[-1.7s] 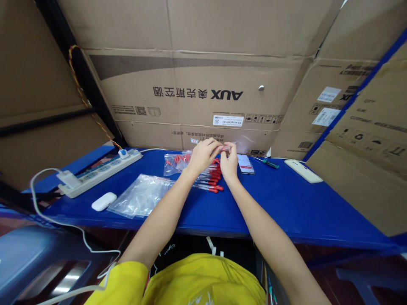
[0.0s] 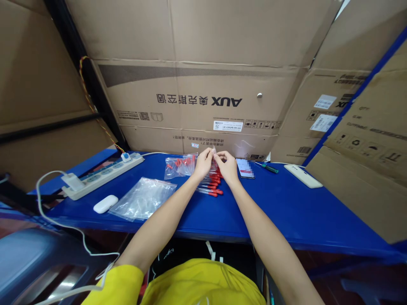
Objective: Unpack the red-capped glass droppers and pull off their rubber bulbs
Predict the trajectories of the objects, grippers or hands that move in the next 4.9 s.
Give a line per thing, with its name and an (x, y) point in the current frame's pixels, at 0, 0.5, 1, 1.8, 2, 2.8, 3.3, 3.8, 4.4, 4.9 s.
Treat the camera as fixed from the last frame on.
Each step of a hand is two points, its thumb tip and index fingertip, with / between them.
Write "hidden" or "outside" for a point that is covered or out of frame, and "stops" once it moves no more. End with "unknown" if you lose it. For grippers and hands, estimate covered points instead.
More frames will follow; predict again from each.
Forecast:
clear zip bag: (214, 158) (216, 158) (215, 158) (215, 159) (216, 159) (212, 145) (211, 144) (211, 145) (208, 145) (209, 149)
left hand: (215, 150)/(214, 157) (215, 153)/(215, 159) (212, 153)/(214, 159) (214, 152)/(213, 157) (214, 152)/(214, 157) (209, 144)/(209, 145) (210, 145)/(210, 139) (209, 143)/(210, 140) (207, 144)/(205, 145) (211, 150)/(206, 149)
right hand: (215, 155)/(215, 156) (218, 156)/(217, 158) (220, 155)/(217, 158) (223, 160)/(216, 154) (217, 160)/(214, 153) (216, 153)/(216, 146) (213, 157)/(215, 152) (208, 161)/(209, 154) (209, 157)/(210, 155) (208, 158)/(209, 159)

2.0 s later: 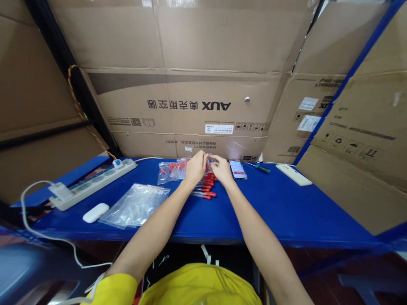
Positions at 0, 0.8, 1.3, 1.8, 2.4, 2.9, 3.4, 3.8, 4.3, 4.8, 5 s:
clear zip bag: (209, 162) (204, 148) (203, 148) (202, 148) (200, 149) (201, 152) (203, 153) (201, 154) (198, 154) (182, 154) (184, 154)
small bunch of red-capped glass droppers: hidden (203, 154) (203, 155) (201, 156) (201, 156) (202, 160) (205, 161) (204, 160) (204, 160) (202, 165) (204, 167)
left hand: (207, 155)/(206, 160) (201, 148)/(202, 149) (202, 148)/(202, 143) (200, 146)/(201, 143) (199, 148)/(196, 149) (203, 153)/(198, 153) (202, 155)/(198, 153) (202, 151)/(197, 153) (198, 146)/(194, 149) (177, 142)/(175, 146) unknown
right hand: (209, 163)/(206, 156) (207, 157)/(208, 150) (205, 161)/(207, 155) (200, 164)/(201, 158) (201, 160)/(202, 159) (200, 162)/(201, 162) (201, 162)/(202, 161) (202, 160)/(202, 163) (201, 161)/(200, 164) (204, 169)/(205, 169) (207, 174)/(209, 174)

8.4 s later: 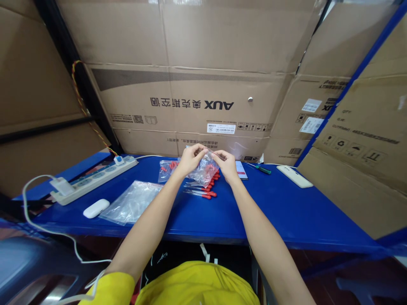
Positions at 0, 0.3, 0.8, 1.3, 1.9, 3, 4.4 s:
clear zip bag: (204, 168) (203, 169) (204, 169) (204, 166) (203, 164) (198, 153) (136, 201)
left hand: (208, 150)/(207, 153) (209, 151)/(208, 154) (211, 152)/(209, 156) (211, 154)/(210, 156) (208, 150)/(207, 152) (197, 133)/(196, 142) (186, 156)/(188, 158)
right hand: (211, 155)/(211, 156) (211, 155)/(212, 157) (210, 154)/(210, 157) (212, 154)/(212, 156) (213, 153)/(212, 155) (219, 148)/(211, 148) (185, 177)/(187, 174)

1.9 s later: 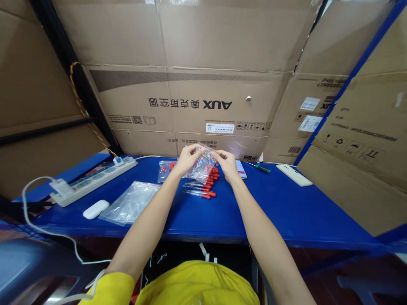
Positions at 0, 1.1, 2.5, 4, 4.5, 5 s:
clear zip bag: (202, 164) (196, 153) (135, 202) stops
clear zip bag: hidden hidden (183, 165) (197, 167) (201, 168) (200, 150)
small bunch of red-capped glass droppers: hidden hidden (186, 163) (199, 168) (200, 162) (201, 155)
left hand: (206, 150)/(206, 152) (195, 133)/(194, 142) (185, 156)/(187, 158) (199, 150)/(194, 159) (207, 158)/(205, 161) (194, 147)/(198, 153)
right hand: (212, 153)/(211, 155) (218, 148)/(210, 148) (185, 177)/(186, 174) (207, 161)/(210, 164) (197, 163)/(196, 162) (200, 157)/(202, 148)

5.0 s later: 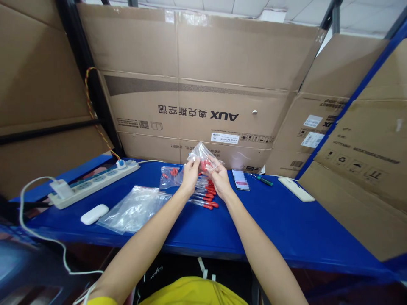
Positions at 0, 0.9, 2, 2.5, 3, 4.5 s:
small bunch of red-capped glass droppers: (205, 164) (201, 166) (204, 173) (203, 169) (204, 173) (206, 171)
left hand: (199, 156)/(202, 162) (200, 157)/(200, 159) (204, 164)/(200, 165) (197, 153)/(193, 158) (204, 162)/(198, 169) (207, 164)/(200, 168)
right hand: (205, 166)/(207, 157) (202, 168)/(202, 167) (202, 170)/(201, 171) (204, 167)/(203, 168) (202, 170)/(202, 173) (198, 175)/(202, 178)

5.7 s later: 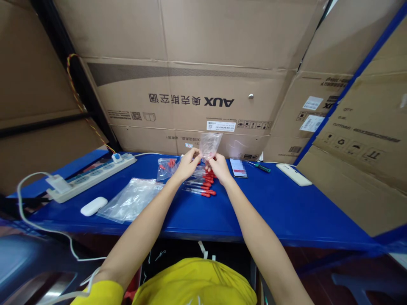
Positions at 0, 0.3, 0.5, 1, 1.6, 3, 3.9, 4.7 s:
clear zip bag: (209, 147) (200, 148) (201, 148) (207, 146) (196, 154) (192, 156) (204, 159) (202, 164)
left hand: (201, 154)/(202, 157) (200, 153)/(198, 161) (199, 153)/(198, 159) (210, 158)/(207, 169) (192, 146)/(194, 148) (191, 152)/(187, 151) (193, 149)/(191, 150) (203, 152)/(204, 152)
right hand: (204, 156)/(206, 159) (202, 162)/(205, 164) (203, 160)/(204, 163) (207, 159)/(207, 162) (205, 163)/(208, 164) (212, 159)/(210, 158) (219, 148)/(216, 149) (207, 154)/(207, 157)

